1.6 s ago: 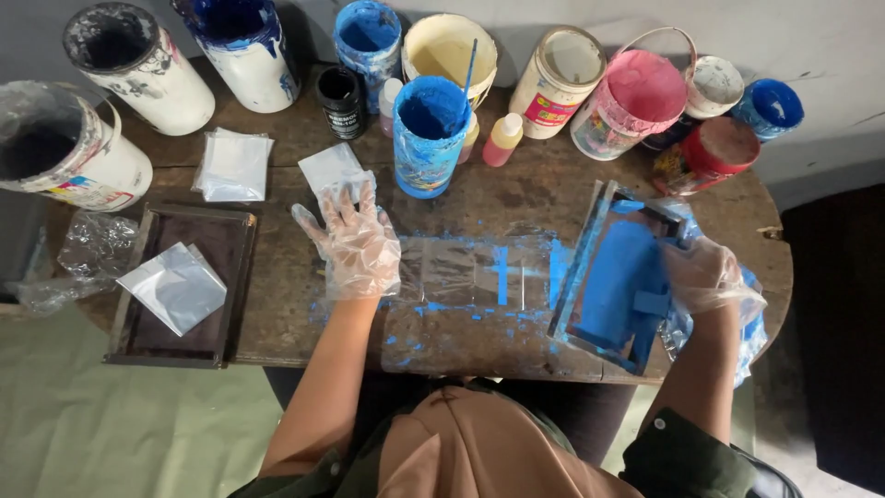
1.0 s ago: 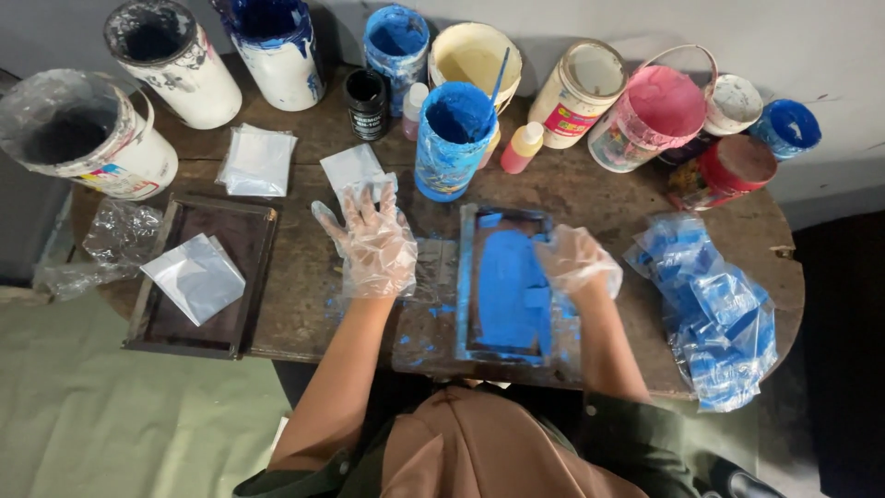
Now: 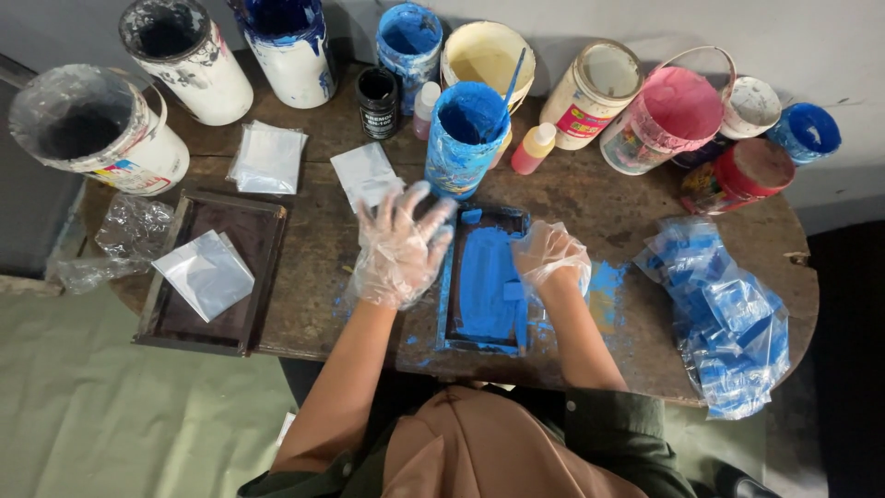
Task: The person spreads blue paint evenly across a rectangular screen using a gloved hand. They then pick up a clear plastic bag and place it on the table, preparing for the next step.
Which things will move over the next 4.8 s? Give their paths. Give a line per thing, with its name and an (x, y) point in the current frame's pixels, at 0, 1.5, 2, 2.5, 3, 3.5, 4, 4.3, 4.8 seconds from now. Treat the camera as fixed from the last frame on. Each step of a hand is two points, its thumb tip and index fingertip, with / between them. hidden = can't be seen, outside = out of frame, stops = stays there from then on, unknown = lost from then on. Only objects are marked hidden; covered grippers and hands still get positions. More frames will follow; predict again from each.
small blue squeegee: (513, 290) (509, 239) (490, 243) (488, 269) (482, 314) (500, 310) (516, 310) (513, 295) (509, 274)
left hand: (445, 231)/(450, 204) (455, 242)/(451, 229) stops
right hand: (513, 245)/(537, 245) (511, 257)/(522, 236) (487, 250)/(495, 235) (479, 282)/(493, 266) (472, 319)/(481, 299) (482, 315)/(496, 291) (500, 299)/(513, 276) (507, 294)/(507, 276) (500, 287)/(514, 273)

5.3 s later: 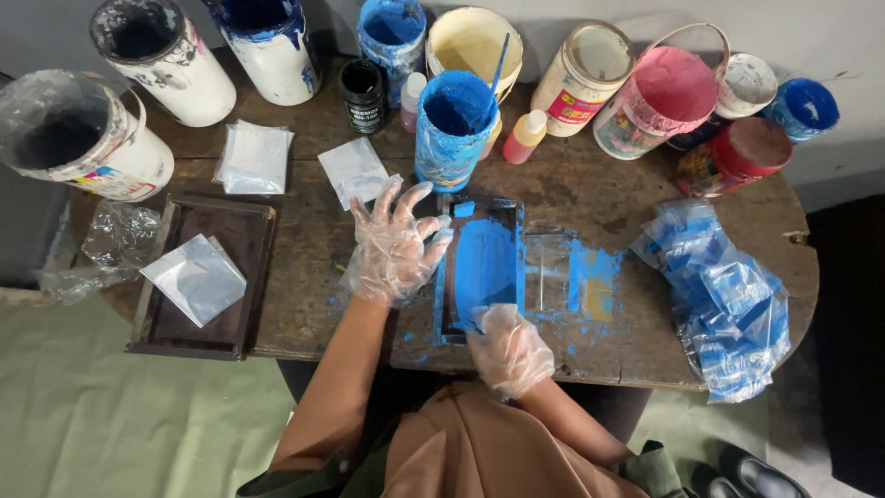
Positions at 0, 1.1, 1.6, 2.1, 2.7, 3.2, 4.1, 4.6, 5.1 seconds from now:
small blue squeegee: (477, 318) (482, 262) (485, 230) (480, 257) (474, 309) (505, 302) (510, 293) stops
left hand: (444, 238)/(439, 225) (446, 236)/(441, 225) (446, 236)/(441, 227) (446, 236)/(439, 228) (442, 240)/(438, 228) (444, 240)/(440, 228) (444, 240)/(439, 230) (427, 224)/(426, 209) (384, 207)/(386, 180)
right hand: (460, 331)/(480, 323) (458, 259)/(479, 258) (487, 252)/(490, 235) (461, 274)/(481, 272) (472, 304)/(493, 304) (490, 293)/(513, 295) (508, 294)/(521, 281) (540, 271)/(554, 274) (531, 209)/(564, 203)

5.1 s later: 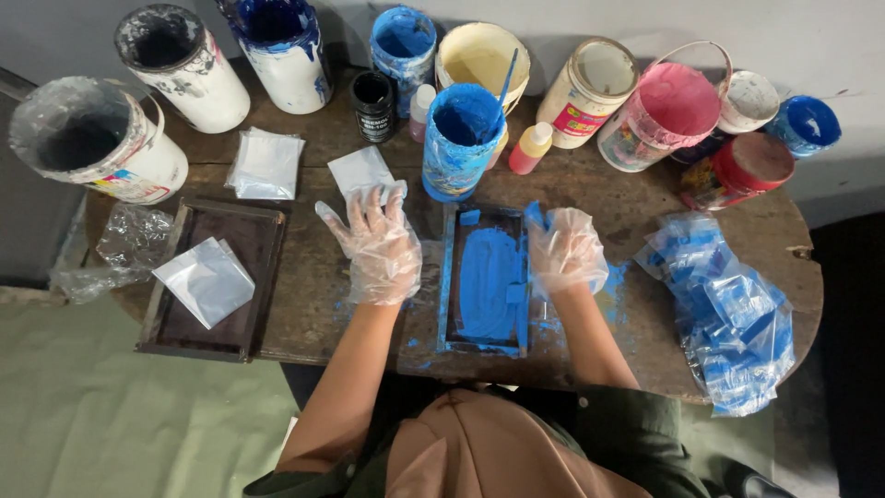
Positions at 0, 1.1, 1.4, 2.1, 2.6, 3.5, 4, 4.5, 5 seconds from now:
screen frame with blue paint: (485, 281) (506, 274) (573, 276) (527, 288) (451, 279) (445, 274) stops
small blue squeegee: (516, 293) (516, 293) (516, 293) (516, 293) (516, 293) (516, 293) (476, 284) (465, 254) (450, 231)
left hand: (394, 213)/(396, 185) (401, 197)/(394, 177) (397, 198)/(398, 187) (364, 219)/(365, 196) (355, 227)/(358, 220) (407, 239)/(404, 236) stops
right hand: (536, 218)/(570, 212) (547, 230)/(564, 219) (628, 231)/(646, 228) (562, 235)/(574, 225) (483, 220)/(494, 213) (485, 221)/(509, 227) (468, 280)/(495, 264) (471, 268)/(472, 253) (466, 248)/(457, 237)

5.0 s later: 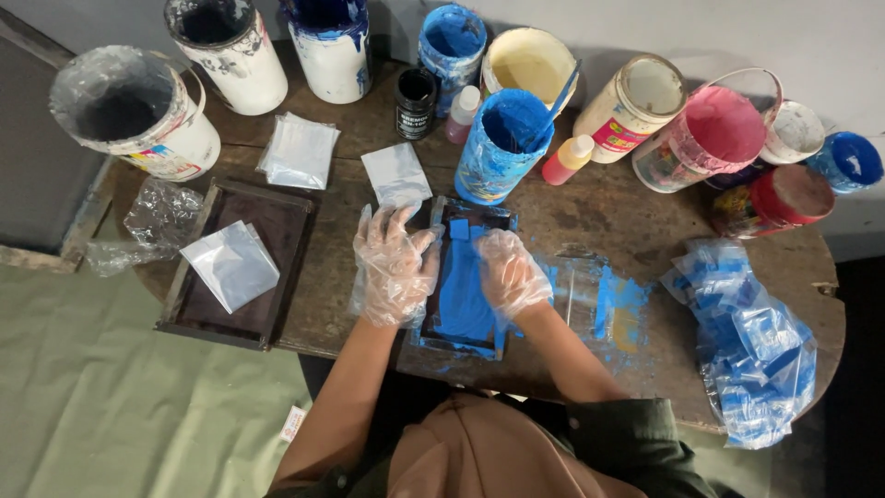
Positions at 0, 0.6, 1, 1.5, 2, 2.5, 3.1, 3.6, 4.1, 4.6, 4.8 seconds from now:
small blue squeegee: (478, 237) (473, 257) (465, 300) (482, 238) (472, 252) (458, 276) (491, 243) (478, 293) (479, 294) (476, 243) (469, 253)
right hand: (487, 254)/(480, 242) (492, 264)/(494, 250) (489, 305)/(490, 295) (484, 250)/(485, 246) (476, 266)/(477, 269) (464, 273)/(471, 275) (499, 246)/(501, 249) (478, 295)/(478, 294) (472, 291)/(481, 285) (481, 259)/(488, 245) (463, 256)/(478, 267)

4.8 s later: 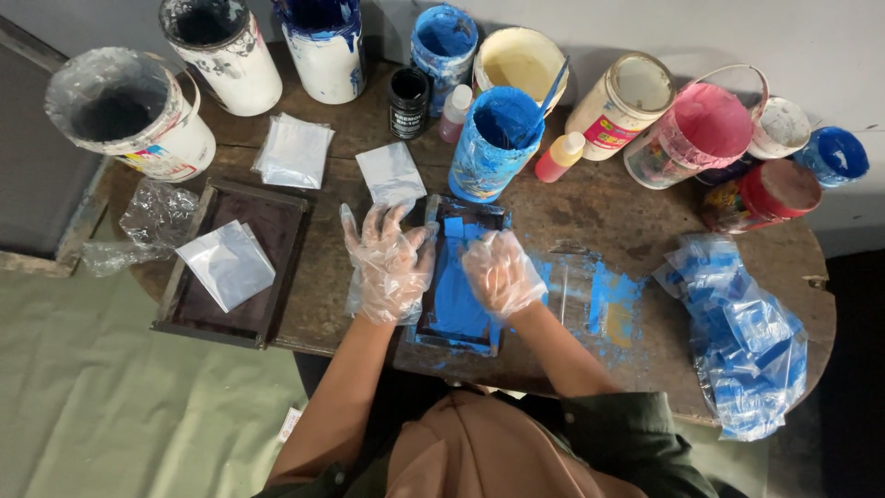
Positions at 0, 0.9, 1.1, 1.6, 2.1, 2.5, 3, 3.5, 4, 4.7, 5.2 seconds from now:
screen frame with blue paint: (462, 275) (462, 275) (462, 275) (462, 275) (455, 277) (453, 277) (452, 278) (453, 279) (356, 264) (296, 275) (317, 285)
small blue squeegee: (467, 249) (470, 233) (463, 233) (455, 318) (475, 299) (316, 319) stops
left hand: (427, 234)/(426, 238) (426, 238)/(425, 238) (426, 238)/(425, 237) (423, 237)/(424, 237) (431, 242)/(425, 228) (433, 246)/(419, 220) (429, 253)/(420, 220) (420, 246)/(413, 210) (314, 239)/(299, 208) (221, 212)/(217, 219) (242, 232)/(205, 213)
right hand: (461, 253)/(476, 264) (477, 237)/(486, 246) (473, 232)/(489, 238) (472, 310)/(481, 330) (475, 307)/(470, 298) (591, 284)/(565, 252) (651, 306)/(665, 264) (603, 301)/(635, 258) (599, 290)/(626, 254) (642, 299)/(711, 278) (611, 288)/(646, 263)

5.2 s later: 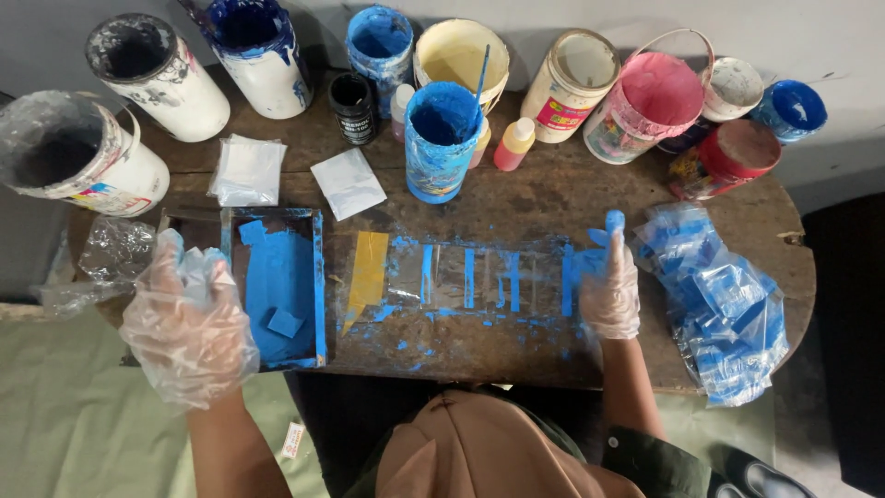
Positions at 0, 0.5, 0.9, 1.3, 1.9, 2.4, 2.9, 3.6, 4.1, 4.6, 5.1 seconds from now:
clear plastic bag with blue stripes: (477, 277) (477, 277) (477, 277) (477, 277) (477, 277) (484, 283) (490, 282) (563, 294) (544, 283) (535, 285) (535, 285)
left hand: (203, 251)/(163, 237) (272, 262)/(249, 241) (317, 254)/(307, 223) (369, 269)/(374, 243) (392, 271)/(393, 249) (401, 272)/(402, 250) (412, 278)/(417, 251) (420, 282)/(424, 258) (412, 291)/(417, 268) (425, 293)/(434, 269) (479, 317)/(481, 266)
right hand: (590, 263)/(616, 233) (593, 264)/(585, 217) (595, 264)/(610, 198) (590, 279)/(612, 221) (587, 281)/(597, 219) (584, 275)/(587, 224) (582, 288)/(587, 231) (626, 284)/(633, 226) (553, 238)/(540, 214) (604, 263)/(636, 225) (571, 271)/(610, 232)

